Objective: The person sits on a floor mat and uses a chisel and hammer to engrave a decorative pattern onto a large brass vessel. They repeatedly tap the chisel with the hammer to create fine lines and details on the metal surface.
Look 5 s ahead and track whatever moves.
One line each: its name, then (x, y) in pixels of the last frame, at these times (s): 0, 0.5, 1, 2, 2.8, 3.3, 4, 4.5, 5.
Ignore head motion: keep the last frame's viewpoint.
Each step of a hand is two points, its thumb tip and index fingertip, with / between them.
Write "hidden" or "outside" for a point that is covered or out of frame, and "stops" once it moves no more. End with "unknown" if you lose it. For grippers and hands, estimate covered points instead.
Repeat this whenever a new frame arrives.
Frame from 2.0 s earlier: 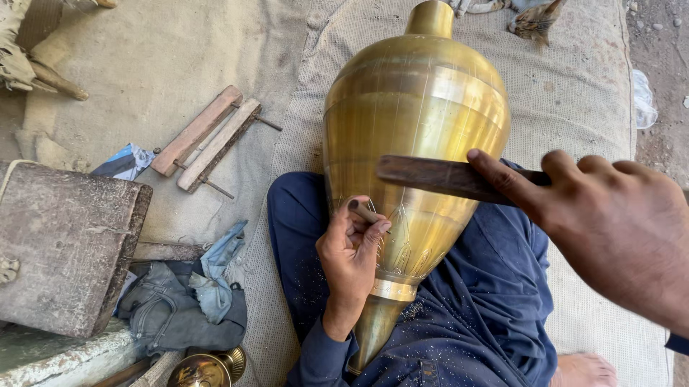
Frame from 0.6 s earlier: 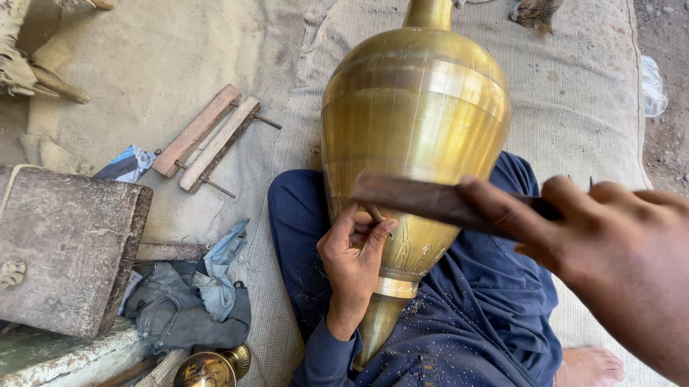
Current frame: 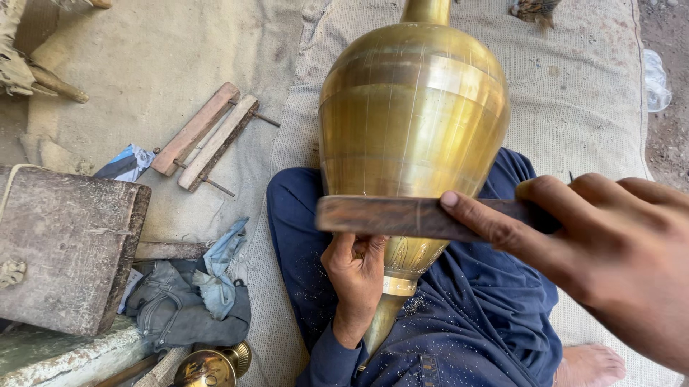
small metal chisel: hidden hidden hidden (436, 221) (437, 225) (420, 224) stops
dark wooden bar mallet: (447, 218) (443, 213) (446, 227) (548, 258) (574, 269) (550, 269) (565, 264) (496, 268) (541, 279)
left hand: (386, 229)/(375, 212) (386, 228)/(377, 219) (389, 231)/(378, 218) (429, 238)/(455, 206) (423, 239)/(454, 210) (413, 241)/(438, 210) (411, 244)/(437, 213) (408, 247)/(435, 215) (403, 232)/(443, 216)
right hand: (530, 236)/(459, 203) (520, 251)/(465, 202) (507, 278)/(476, 208) (517, 294)/(562, 248) (520, 298)/(563, 268) (518, 294)/(584, 249) (510, 296)/(555, 260) (501, 317)/(527, 262) (512, 302)/(567, 259)

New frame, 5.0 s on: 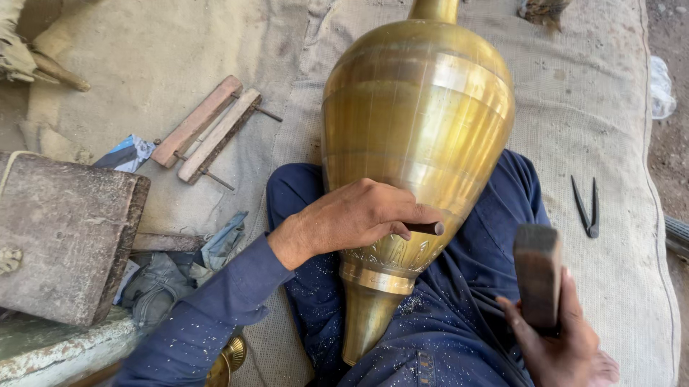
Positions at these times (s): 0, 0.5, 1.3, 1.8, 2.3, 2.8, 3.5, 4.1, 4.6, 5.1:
small metal chisel: (423, 228) (421, 222) (390, 205) (374, 209) (363, 210) (365, 214) (368, 218) (379, 215) (389, 212) (394, 215)
dark wooden bar mallet: (539, 282) (520, 255) (499, 201) (460, 202) (438, 191) (404, 210) (472, 184) (451, 211) (474, 208) (480, 210)
left hand: (404, 230)/(444, 215) (411, 233)/(442, 209) (397, 221)/(395, 181) (386, 217)/(373, 196) (380, 220)/(368, 198) (373, 220)/(362, 217) (388, 223)/(365, 204) (394, 218)/(384, 209) (404, 217)/(393, 200) (409, 220)/(399, 211)
right hand: (509, 303)/(566, 262) (508, 290)/(538, 244) (524, 252)/(538, 177) (508, 253)/(478, 190) (509, 235)/(454, 184) (495, 252)/(439, 197) (552, 210)/(496, 174) (520, 252)/(471, 197) (518, 254)/(489, 192) (524, 262)/(509, 184)

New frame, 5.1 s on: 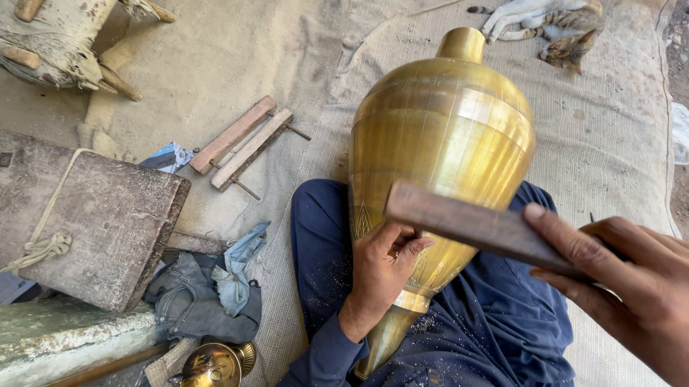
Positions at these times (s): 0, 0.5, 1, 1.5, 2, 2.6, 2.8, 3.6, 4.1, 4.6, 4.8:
small metal chisel: (418, 233) (432, 229) (455, 241) (455, 247) (458, 254) (378, 212) (380, 216) (420, 233) (413, 235) (405, 237) (399, 242)
dark wooden bar mallet: (501, 233) (525, 243) (547, 275) (589, 295) (534, 295) (520, 279) (514, 277) (506, 244) (500, 238) (490, 233) (464, 247)
left hand: (432, 238)/(423, 229) (438, 249)/(439, 211) (446, 260)/(465, 226) (444, 264)/(472, 233) (444, 267)/(476, 245) (393, 222)/(380, 195) (394, 228)/(381, 203) (426, 247)/(427, 204) (425, 248)/(417, 221) (421, 242)/(406, 230) (410, 247)/(403, 242)
right hand: (541, 284)/(528, 211) (553, 298)/(560, 230) (547, 332)/(572, 272) (542, 325)/(582, 285) (532, 332)/(558, 294) (511, 325)/(542, 279) (510, 321)/(540, 270) (543, 294)/(534, 231) (541, 289)/(527, 229) (543, 288)/(523, 216) (536, 287)/(493, 238)

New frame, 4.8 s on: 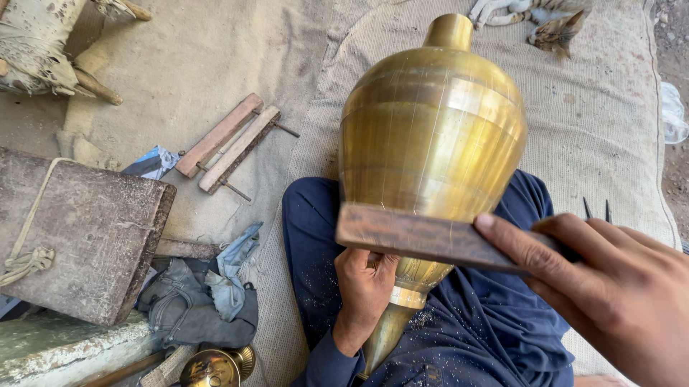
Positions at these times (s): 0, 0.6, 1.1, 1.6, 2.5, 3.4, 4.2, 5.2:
small metal chisel: (391, 239) (373, 252) (387, 246) (403, 240) (454, 259) (417, 227) (403, 227) (426, 239)
dark wooden bar mallet: (458, 242) (453, 247) (431, 251) (495, 243) (550, 296) (526, 221) (502, 234) (512, 267)
left hand: (402, 244)/(395, 239) (393, 253)/(367, 235) (396, 249)/(381, 246) (416, 247)/(407, 221) (440, 267)/(471, 248) (423, 244)/(424, 208) (411, 244)/(409, 211) (425, 258)/(439, 223)
right hand: (531, 280)/(486, 232) (520, 269)/(458, 238) (522, 274)/(458, 245) (554, 283)/(517, 229) (538, 333)/(574, 290) (549, 272)/(559, 197) (529, 275)/(526, 212) (541, 320)/(541, 261)

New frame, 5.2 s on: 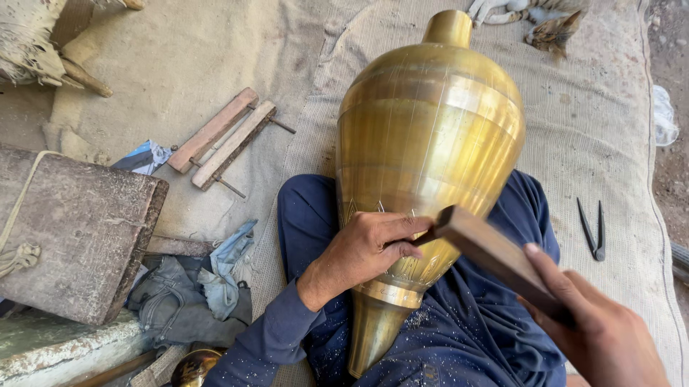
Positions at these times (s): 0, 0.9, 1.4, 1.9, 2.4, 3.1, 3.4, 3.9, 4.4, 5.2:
small metal chisel: (424, 238) (438, 258) (436, 257) (410, 235) (378, 242) (395, 231) (403, 226) (417, 227) (424, 234) (416, 245)
dark wooden bar mallet: (508, 266) (514, 287) (550, 297) (533, 239) (453, 239) (466, 237) (514, 231) (531, 228) (519, 267) (545, 257)
left hand: (423, 256)/(438, 221) (420, 261)/(452, 248) (415, 256)/(448, 247) (413, 248)/(422, 217) (393, 245)/(382, 238) (396, 241)/(383, 226) (411, 245)/(410, 210) (418, 242)/(426, 209) (415, 248)/(433, 217) (415, 256)/(432, 232)
right hand: (535, 319)/(536, 260) (512, 329)/(541, 286) (532, 321)/(576, 278) (541, 292)/(553, 220) (530, 279)/(477, 231) (520, 284)/(499, 221) (538, 261)/(554, 179) (541, 281)/(559, 199) (530, 313)/(546, 250) (539, 287)/(568, 222)

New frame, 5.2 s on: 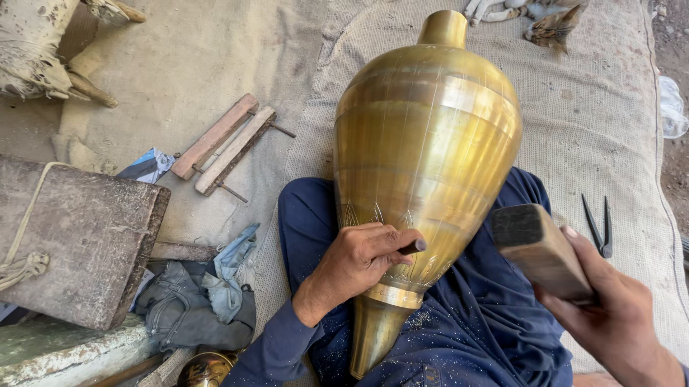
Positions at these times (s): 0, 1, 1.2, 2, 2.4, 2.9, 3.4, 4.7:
small metal chisel: (411, 246) hidden hidden hidden hidden hidden (373, 248) (410, 240)
dark wooden bar mallet: (543, 256) (466, 266) (467, 265) (471, 261) (467, 267) (481, 279) (523, 253) (542, 251)
left hand: (411, 257)/(426, 233) (396, 257)/(390, 243) (397, 255)/(393, 238) (400, 262)/(395, 243) (399, 264)/(393, 252) (397, 270)/(390, 258) (387, 255)/(374, 237) (418, 259)/(417, 217)
right hand: (538, 287)/(564, 220) (513, 303)/(477, 241) (530, 295)/(477, 247) (530, 301)/(488, 249) (524, 307)/(481, 256) (507, 318)/(475, 255) (531, 288)/(524, 216) (532, 287)/(528, 219)

